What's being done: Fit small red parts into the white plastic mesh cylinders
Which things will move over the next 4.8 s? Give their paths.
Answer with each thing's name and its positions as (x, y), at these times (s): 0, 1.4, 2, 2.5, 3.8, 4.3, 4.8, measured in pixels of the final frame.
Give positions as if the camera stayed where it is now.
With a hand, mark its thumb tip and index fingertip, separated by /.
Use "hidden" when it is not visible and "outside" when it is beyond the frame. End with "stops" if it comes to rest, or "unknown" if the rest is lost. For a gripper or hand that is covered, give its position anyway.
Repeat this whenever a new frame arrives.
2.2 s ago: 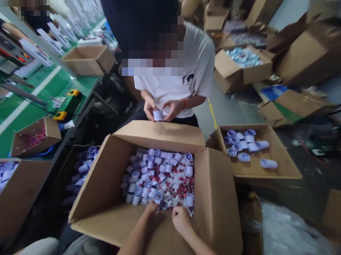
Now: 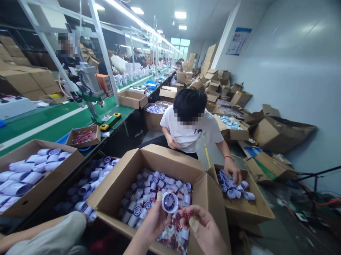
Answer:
white plastic mesh cylinder: (169, 203) (172, 208) (174, 213) (174, 213) (171, 221) (172, 219) (174, 222)
left hand: (162, 191)/(171, 194) (162, 194)/(172, 189) (164, 201)/(178, 197) (167, 202)/(179, 199) (174, 200)/(177, 213) (174, 196)/(175, 210) (171, 199)/(175, 210)
right hand: (189, 218)/(187, 212) (178, 222)/(178, 213) (181, 222)/(178, 214) (186, 224)/(179, 220) (183, 218)/(176, 219) (177, 224)/(174, 210) (178, 224)/(172, 206)

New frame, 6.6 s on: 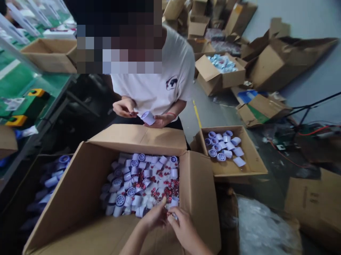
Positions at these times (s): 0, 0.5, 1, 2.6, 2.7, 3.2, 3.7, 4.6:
white plastic mesh cylinder: hidden hidden (150, 201) outside outside outside outside outside
small red wired part: hidden hidden (183, 222) hidden outside outside hidden hidden

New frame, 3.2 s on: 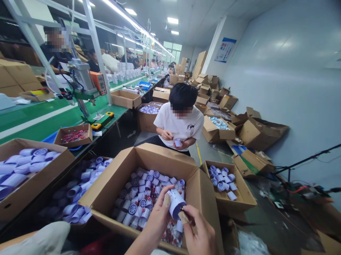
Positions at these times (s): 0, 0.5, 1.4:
right hand: (183, 217)/(181, 210) (185, 220)/(172, 211) (180, 215)/(175, 209)

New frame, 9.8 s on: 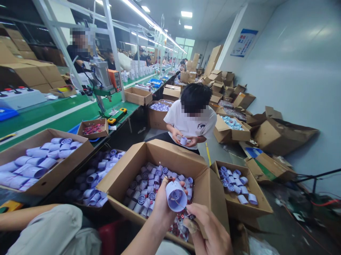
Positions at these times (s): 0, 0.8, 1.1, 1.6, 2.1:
small red wired part: (191, 217) (194, 215) (198, 207) (189, 199) hidden
right hand: (189, 225)/(185, 211) (191, 222)/(189, 209) (194, 212)/(194, 202) (192, 204)/(188, 196) (192, 205)/(183, 196)

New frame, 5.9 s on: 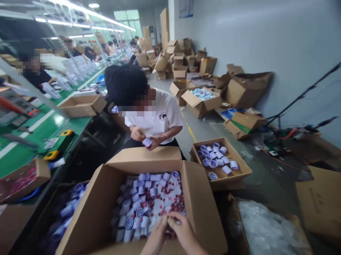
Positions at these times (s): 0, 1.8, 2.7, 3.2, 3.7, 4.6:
white plastic mesh cylinder: hidden hidden (141, 226) (140, 239) (146, 239) (144, 231)
small red wired part: (167, 216) (182, 252) outside outside outside (161, 238)
left hand: (167, 216)/(173, 221) (153, 223)/(151, 219) (145, 239)/(143, 212) (148, 238)/(132, 232) (152, 240)/(138, 227) (154, 231)/(145, 218)
right hand: (166, 219)/(165, 218) (180, 251)/(182, 247) outside unknown

